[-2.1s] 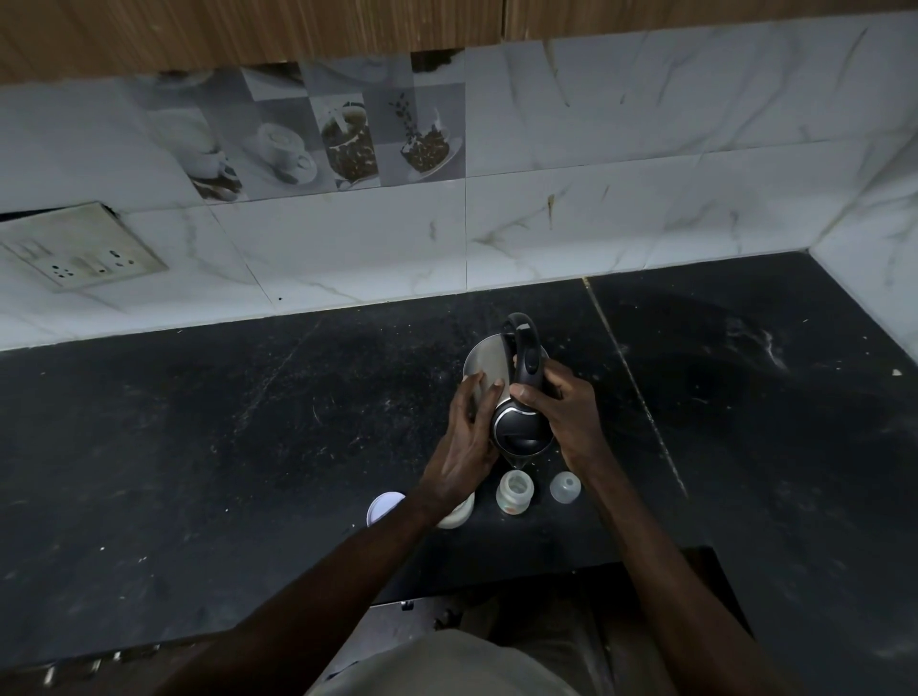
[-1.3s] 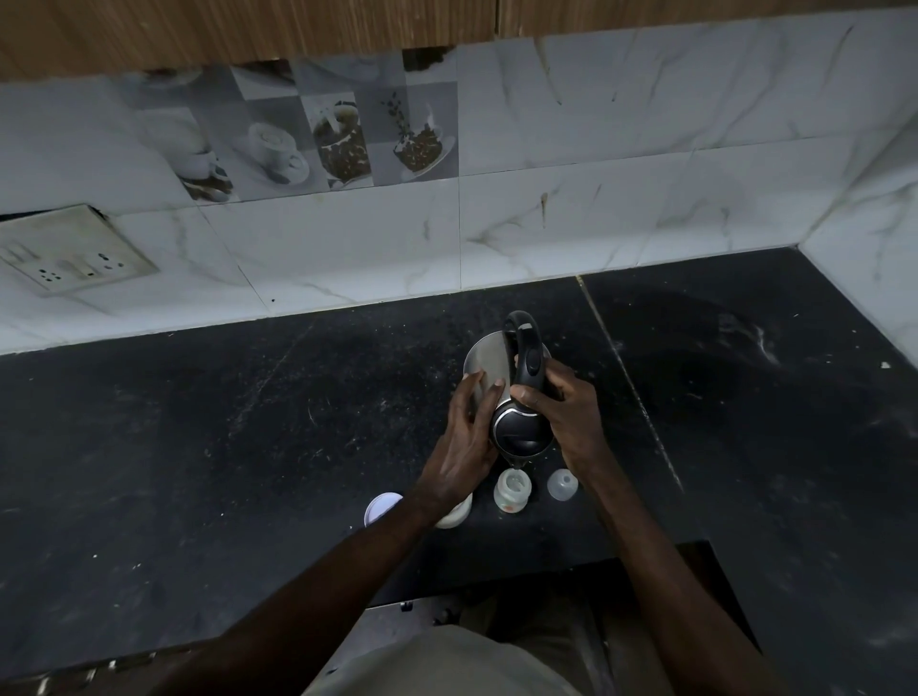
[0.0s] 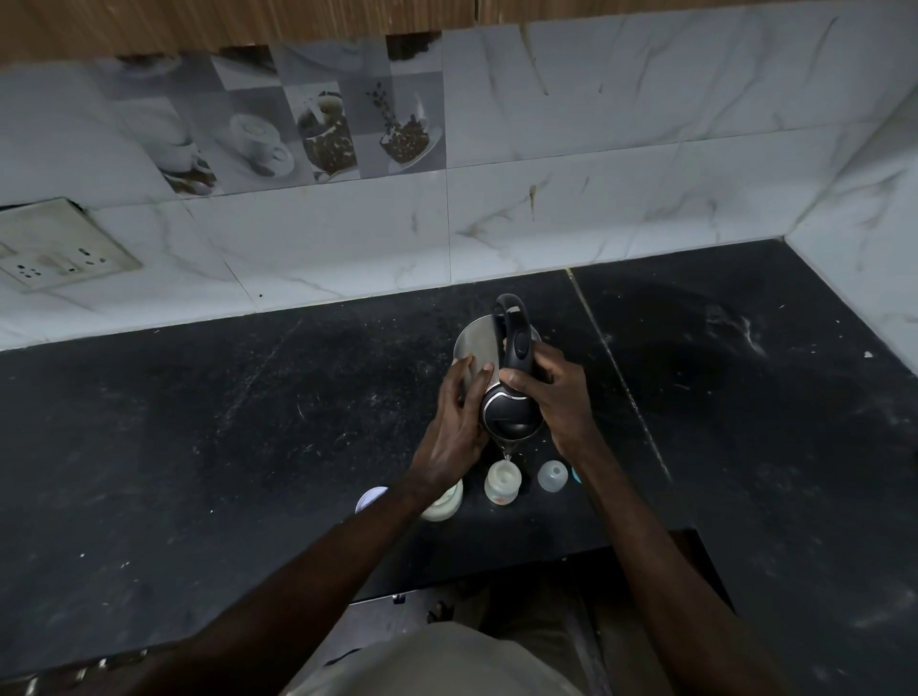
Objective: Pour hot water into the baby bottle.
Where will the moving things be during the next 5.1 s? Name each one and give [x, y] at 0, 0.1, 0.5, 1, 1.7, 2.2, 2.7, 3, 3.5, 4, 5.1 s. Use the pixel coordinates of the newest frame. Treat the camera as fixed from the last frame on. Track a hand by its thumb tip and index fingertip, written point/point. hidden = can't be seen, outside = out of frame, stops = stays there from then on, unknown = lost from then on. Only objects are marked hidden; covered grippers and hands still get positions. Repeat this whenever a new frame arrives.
steel electric kettle: [502, 373] [501, 373] [503, 374] [500, 371] [502, 369] [502, 372] [502, 372] [502, 372] [502, 380] [488, 376] [452, 339]
left hand: [492, 428]/[487, 362] [490, 428]/[486, 361] [490, 428]/[489, 362] [487, 425]/[485, 360] [492, 425]/[489, 358] [489, 426]/[488, 362] [489, 428]/[488, 363] [488, 427]/[487, 361] [488, 431]/[482, 358] [480, 418]/[461, 342] [445, 360]/[432, 294]
right hand: [503, 375]/[510, 351] [503, 374]/[509, 351] [503, 375]/[510, 350] [502, 372]/[506, 350] [505, 372]/[511, 350] [504, 375]/[510, 353] [504, 375]/[509, 350] [505, 372]/[510, 349] [499, 358]/[502, 351] [474, 330]/[476, 338] [433, 272]/[442, 290]

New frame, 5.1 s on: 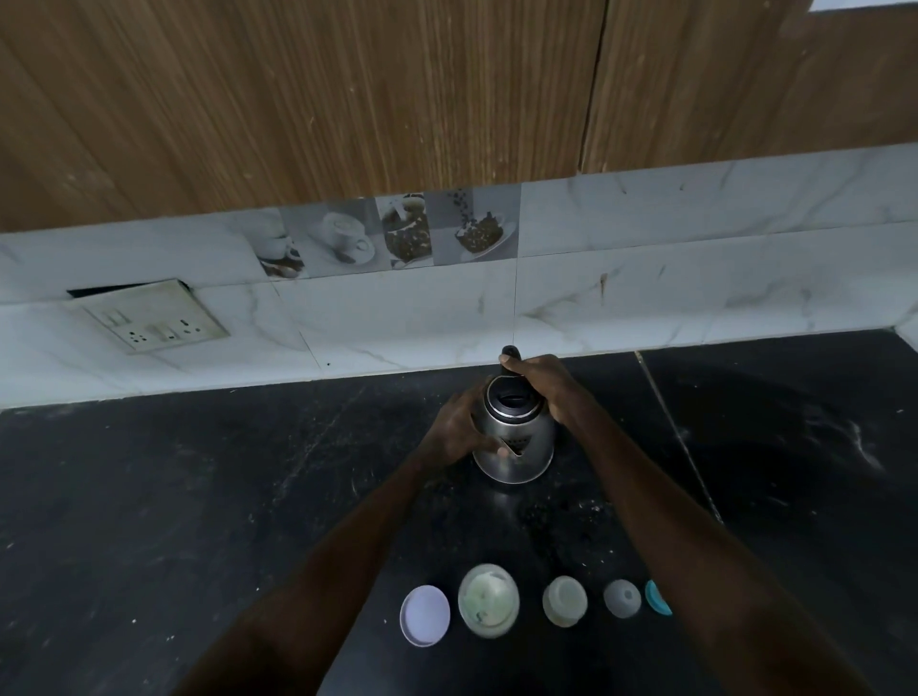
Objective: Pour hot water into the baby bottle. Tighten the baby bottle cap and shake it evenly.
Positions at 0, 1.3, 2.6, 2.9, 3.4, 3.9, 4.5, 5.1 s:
blue screw ring with teat: [657, 597] [657, 597] [657, 597] [657, 597] [657, 597] [657, 597] [662, 601] [644, 567]
left hand: [507, 456]/[496, 382] [517, 447]/[498, 376] [492, 448]/[480, 397] [490, 447]/[486, 400] [495, 461]/[487, 418] [567, 582]/[576, 528] [587, 620]/[573, 565] [594, 617]/[567, 582]
right hand: [499, 361]/[507, 379] [524, 367]/[515, 375] [544, 419]/[538, 390] [528, 412]/[546, 381] [562, 445]/[547, 393] [620, 511]/[597, 482] [666, 602]/[638, 564] [637, 582]/[634, 549]

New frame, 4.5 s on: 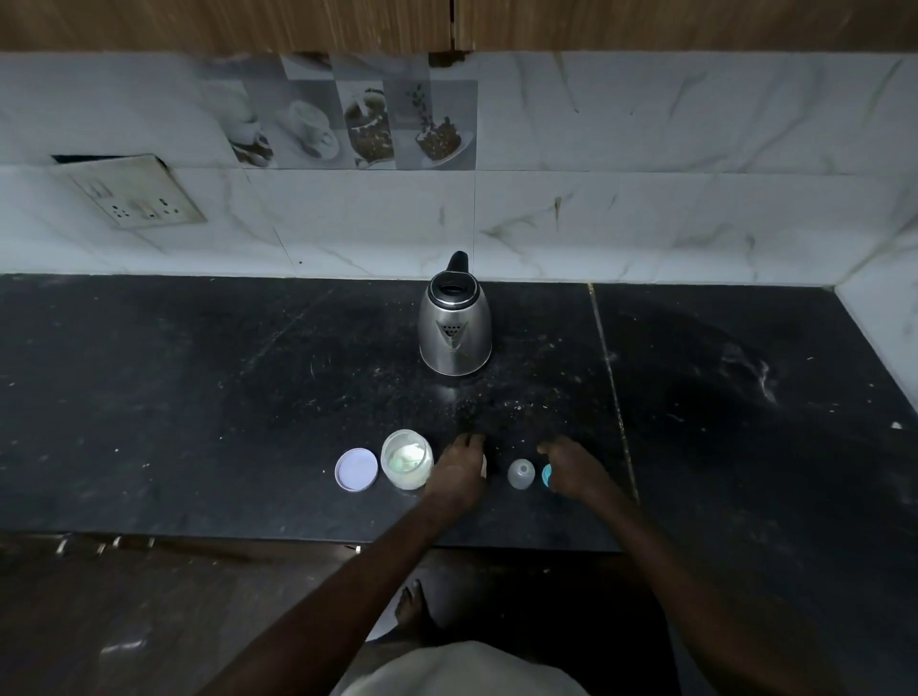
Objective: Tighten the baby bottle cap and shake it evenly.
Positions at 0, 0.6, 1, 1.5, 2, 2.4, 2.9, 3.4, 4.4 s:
clear baby bottle: [480, 466] [472, 466] [467, 467] stops
blue screw ring with teat: [549, 475] [531, 439] [479, 455] [469, 457] stops
left hand: [480, 477]/[480, 438] [486, 475]/[471, 449] stops
right hand: [554, 477]/[541, 450] [527, 453]/[530, 429] [487, 474]/[475, 441] [476, 472]/[473, 447] [465, 466]/[474, 442] [466, 463]/[472, 443] [470, 468]/[465, 442] [465, 459]/[471, 444] [474, 457]/[470, 439]

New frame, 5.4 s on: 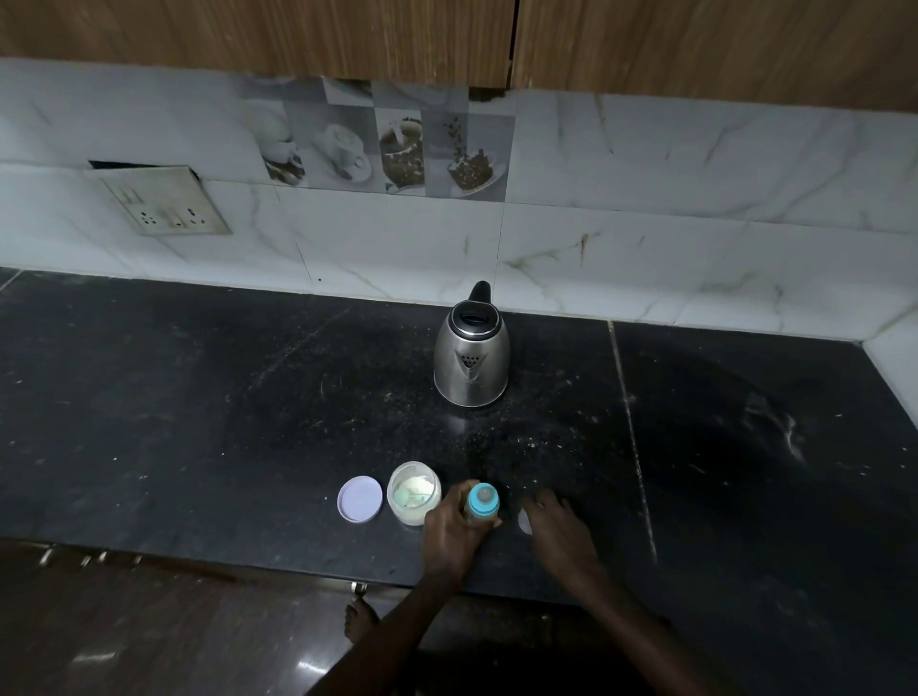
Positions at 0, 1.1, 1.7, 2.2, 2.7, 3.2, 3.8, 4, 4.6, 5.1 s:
clear dome bottle cap: [526, 521] [483, 497] [483, 495] [507, 478] [487, 482] [483, 500] [479, 501] [477, 504] [474, 502] [486, 494]
right hand: [540, 528]/[526, 500] [503, 504]/[478, 486] [496, 501]/[477, 481] [511, 488]/[509, 467] [498, 492]/[487, 473] [492, 507]/[476, 487] [483, 507]/[478, 479] [490, 508]/[485, 500] [485, 505]/[485, 494] [489, 525]/[482, 457]

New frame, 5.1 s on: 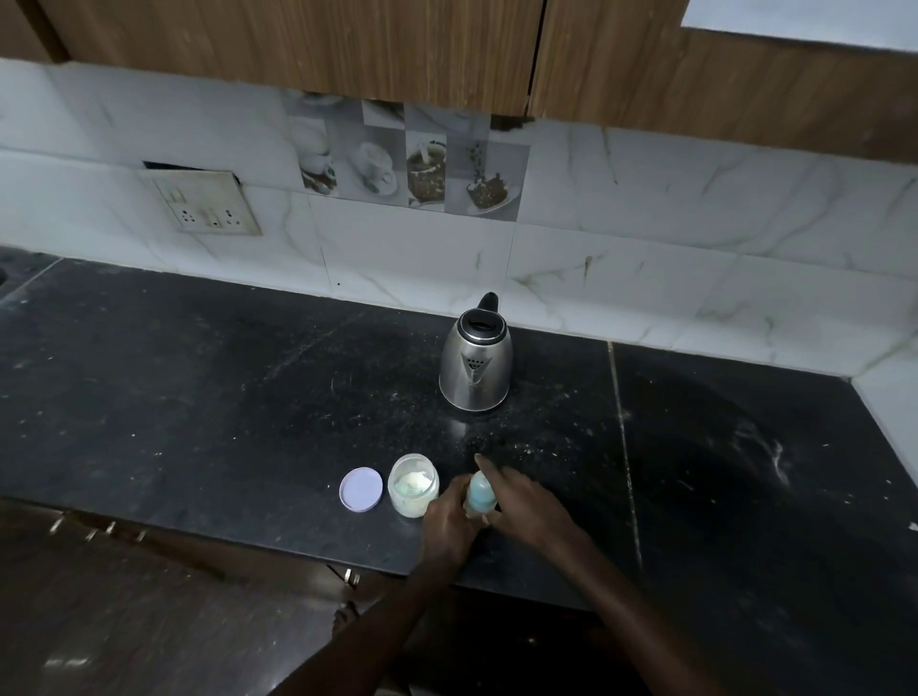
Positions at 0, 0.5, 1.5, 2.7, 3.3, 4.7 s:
clear baby bottle: [476, 508] [501, 467] [494, 453] [448, 444] [451, 433] [462, 449]
blue screw ring with teat: [480, 499] [518, 443] [518, 420] [473, 416] [470, 406] [489, 424]
clear dome bottle cap: [482, 488] [525, 429] [529, 405] [485, 402] [483, 389] [501, 412]
left hand: [491, 516]/[478, 484] [520, 471]/[505, 442] [470, 404]/[498, 419] [442, 396]/[474, 410] [459, 412]/[478, 408] [461, 428]/[477, 418]
right hand: [483, 515]/[480, 452] [508, 458]/[526, 396] [489, 441]/[538, 382] [461, 423]/[487, 373] [454, 412]/[473, 392] [465, 410]/[507, 403]

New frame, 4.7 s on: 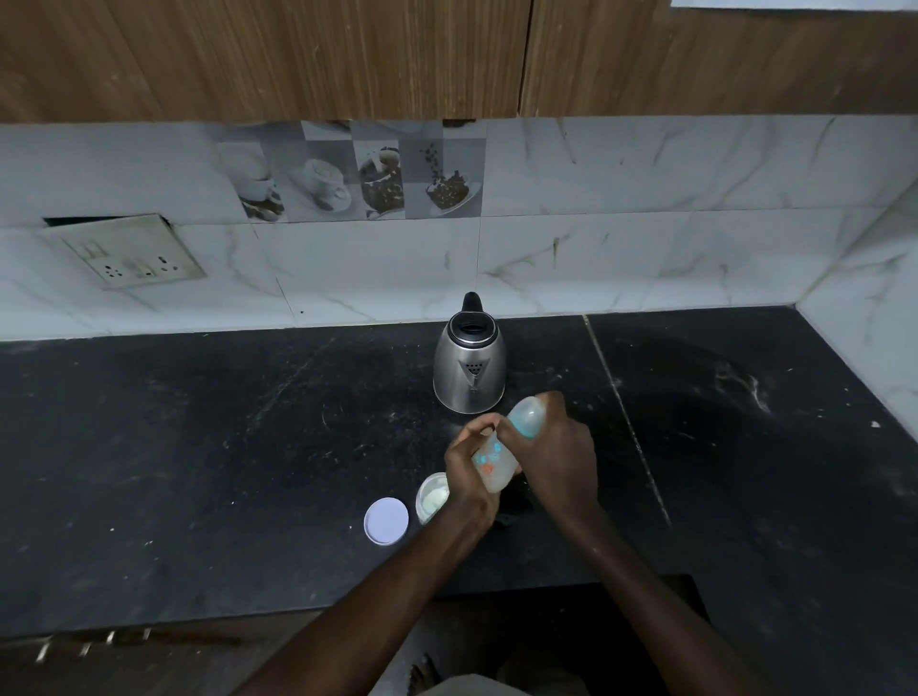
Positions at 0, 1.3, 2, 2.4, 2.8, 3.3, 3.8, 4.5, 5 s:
clear baby bottle: [498, 461] [505, 466] [515, 460] [528, 441] [553, 420] [510, 462] [513, 469] [560, 417] [513, 468]
blue screw ring with teat: [519, 429] [534, 434] [537, 429] [546, 407] [598, 403] [534, 433] [532, 435] [605, 401] [536, 436]
clear dome bottle cap: [528, 415] [545, 420] [549, 412] [557, 387] [619, 394] [547, 417] [543, 418] [628, 393] [549, 420]
left hand: [488, 438]/[503, 425] [460, 416]/[507, 420] [468, 415]/[515, 421] [466, 415]/[516, 415] [461, 417]/[506, 418] [466, 426]/[508, 430] [512, 444]/[525, 440] [472, 427]/[504, 427] [495, 432]/[523, 431]
right hand: [496, 422]/[533, 405] [497, 468]/[552, 394] [495, 462]/[552, 387] [523, 440]/[573, 365] [548, 420]/[619, 380] [504, 460]/[554, 400] [501, 471]/[551, 393] [552, 412]/[628, 368] [501, 474]/[560, 400]

